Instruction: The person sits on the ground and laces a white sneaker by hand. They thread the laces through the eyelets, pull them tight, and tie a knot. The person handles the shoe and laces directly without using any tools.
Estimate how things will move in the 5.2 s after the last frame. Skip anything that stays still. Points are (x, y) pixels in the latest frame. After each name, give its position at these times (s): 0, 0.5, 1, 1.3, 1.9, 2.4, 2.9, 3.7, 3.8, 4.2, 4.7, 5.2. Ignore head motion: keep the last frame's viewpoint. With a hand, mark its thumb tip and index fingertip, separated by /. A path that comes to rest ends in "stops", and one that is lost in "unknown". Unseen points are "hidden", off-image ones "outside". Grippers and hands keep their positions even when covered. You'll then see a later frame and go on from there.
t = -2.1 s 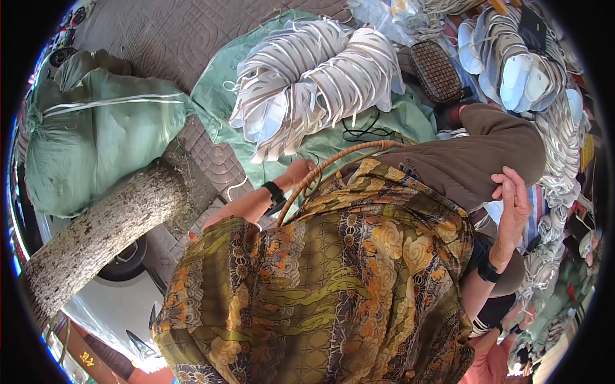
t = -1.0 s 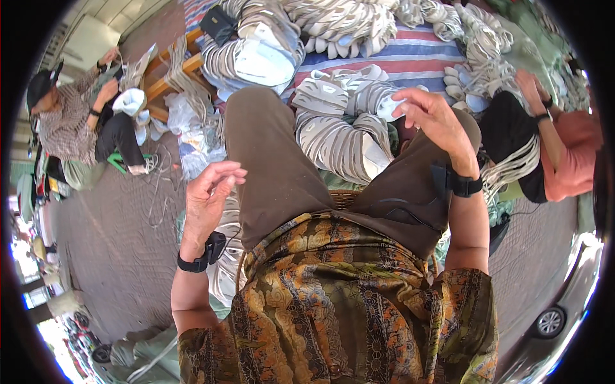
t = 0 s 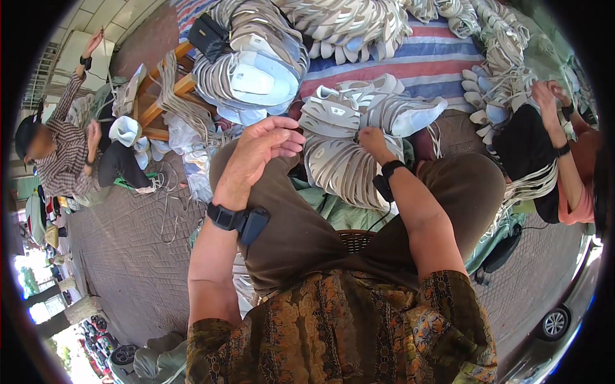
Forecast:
bundle of white and tan sneaker uppers: (354, 139) (362, 124) (355, 115) (344, 116) (348, 115) (364, 133) (405, 138) (481, 353) (483, 350) (463, 288) (493, 324) (414, 288)
left hand: (286, 131)/(296, 125) (289, 139)/(298, 136) (288, 138)/(298, 134) (279, 139)/(289, 132) (272, 136)/(281, 131) (255, 134)/(260, 127) (221, 114)/(230, 103) (368, 164)/(375, 151) (371, 160)/(378, 151) (377, 156)/(391, 144) (377, 144)/(389, 136) (359, 125)/(375, 122)
right hand: (361, 133)/(358, 135) (355, 120)/(346, 122) (342, 117)/(331, 120) (332, 121)/(321, 127) (331, 109)/(318, 115) (322, 121)/(310, 124) (326, 98)/(328, 109) (406, 198)/(397, 184) (406, 199)/(395, 184) (396, 201)/(382, 181) (403, 220)/(402, 181) (393, 188)/(391, 152)

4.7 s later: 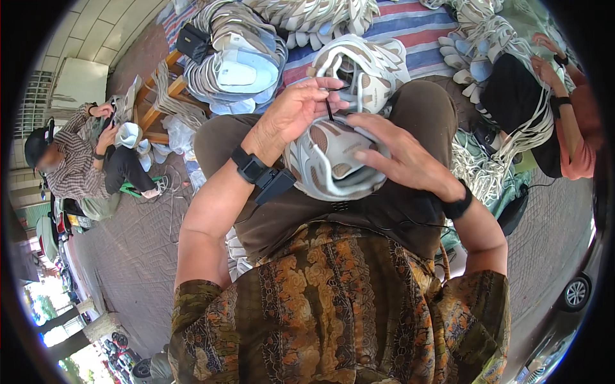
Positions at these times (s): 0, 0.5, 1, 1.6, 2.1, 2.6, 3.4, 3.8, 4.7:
bundle of white and tan sneaker uppers: (346, 117) (309, 109) (290, 114) (284, 109) (289, 111) (228, 103) (218, 126) (235, 128) (348, 182)
pale pink plastic stool: (461, 270) (461, 270) (461, 270) (438, 282) (456, 293) (542, 181) (355, 144) (358, 139) (393, 160)
left hand: (325, 92)/(339, 86) (295, 74)/(314, 71) (230, 103)/(245, 100) (226, 86)/(234, 82) (211, 72)/(232, 76) (105, 117)/(126, 101) (117, 164)/(136, 153) (118, 140)/(143, 126) (340, 213)/(350, 197)
right hand: (362, 158)/(355, 121) (347, 129)/(339, 96) (511, 140)/(506, 127) (444, 289)/(442, 289) (472, 295)/(464, 299) (547, 185)/(544, 193) (352, 159)/(360, 146) (351, 153)/(357, 147) (396, 198)/(389, 182)

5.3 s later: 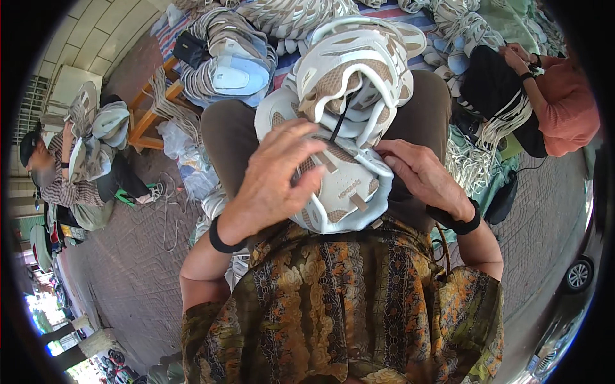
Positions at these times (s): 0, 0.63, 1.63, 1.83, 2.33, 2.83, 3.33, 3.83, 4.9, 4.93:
bundle of white and tan sneaker uppers: (338, 125) (336, 121) (331, 104) (331, 100) (327, 99) (332, 93) (296, 116) (313, 82) (314, 84) (312, 88)
left hand: (320, 169)/(322, 149) (281, 121)/(278, 118) (338, 108)/(361, 91) (350, 97)/(365, 83) (304, 110)/(309, 91) (362, 199)/(329, 142) (310, 134)/(301, 100) (281, 148)/(285, 132) (298, 131)/(307, 123) (297, 125)/(308, 113)
right hand: (389, 165)/(381, 147) (382, 140)/(375, 122) (339, 100)/(335, 104) (343, 110)/(335, 105) (360, 67)/(345, 69) (351, 7)/(369, 24) (283, 52)/(321, 54) (304, 42)/(312, 33) (306, 51)/(322, 48) (303, 54)/(318, 51)

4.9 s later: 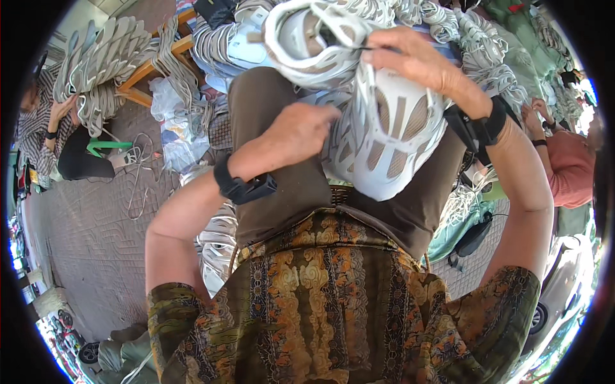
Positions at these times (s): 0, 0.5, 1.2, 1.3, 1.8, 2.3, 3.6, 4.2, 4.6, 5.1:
bundle of white and tan sneaker uppers: (357, 96) (359, 76) (372, 97) (367, 96) (355, 89) stops
white flat shoelace: hidden hidden hidden hidden hidden hidden hidden hidden (402, 209) (435, 214)
left hand: (326, 128)/(338, 118) (343, 53)/(361, 53) (352, 91)/(360, 78) (345, 66)/(357, 62) (387, 75)/(394, 55) (363, 72)/(363, 67) (366, 79)/(362, 56) (311, 186)/(315, 180) (312, 175)/(311, 170) (368, 232)/(373, 208)
right hand: (368, 59)/(381, 62) (357, 68)/(365, 58) (405, 82)/(402, 70) (396, 79)/(391, 66) (382, 66)/(374, 65) (397, 64)/(382, 60) (401, 79)/(393, 55) (400, 224)/(396, 226) (401, 208)/(399, 210) (435, 216)/(434, 216)

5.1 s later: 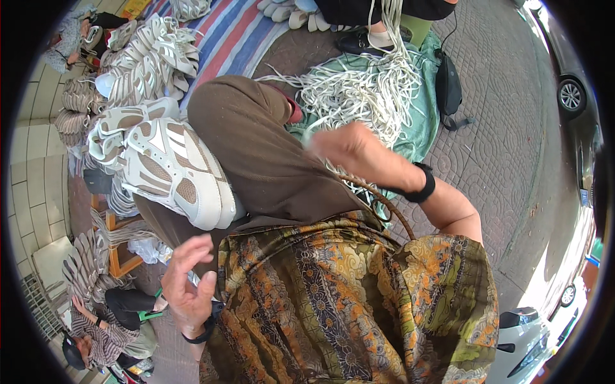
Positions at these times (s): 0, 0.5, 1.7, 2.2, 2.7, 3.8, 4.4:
white flat shoelace: (317, 154) (242, 257) (257, 229) (238, 253) (223, 223) (255, 226) (257, 225)
left hand: (215, 272)/(206, 250) (209, 285)/(213, 273) (142, 380)/outside (135, 298)/(131, 293) (166, 206)/(174, 179) (188, 194)/(138, 186) (203, 188)/(152, 175)
right hand: (318, 155)/(322, 154) (297, 258)/(302, 252) (387, 116)/(378, 111) (446, 37)/(438, 27) (171, 173)/(164, 173) (185, 165)/(176, 165) (189, 163)/(179, 164)

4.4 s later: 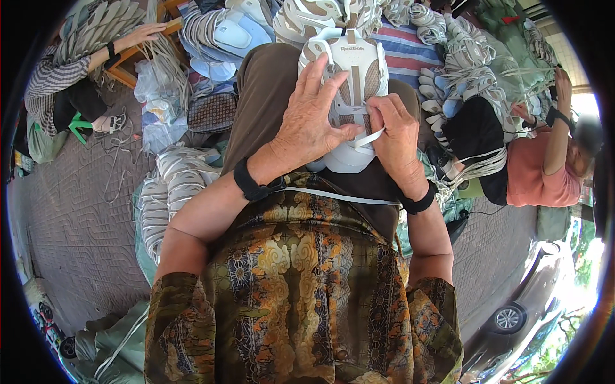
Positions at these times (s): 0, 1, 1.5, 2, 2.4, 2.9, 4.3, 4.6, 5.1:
white flat shoelace: (360, 194) (360, 195) (358, 194) (352, 195) (331, 105) (334, 101) (351, 100) (350, 98) (344, 95)
right hand: (373, 110)/(373, 103) (369, 108)/(370, 98) (367, 108)/(371, 100) (364, 102)/(364, 102) (488, 129)/(468, 149) (485, 174)/(484, 170) (499, 217)/(498, 215) (496, 240)/(497, 241) (485, 270)/(484, 269)

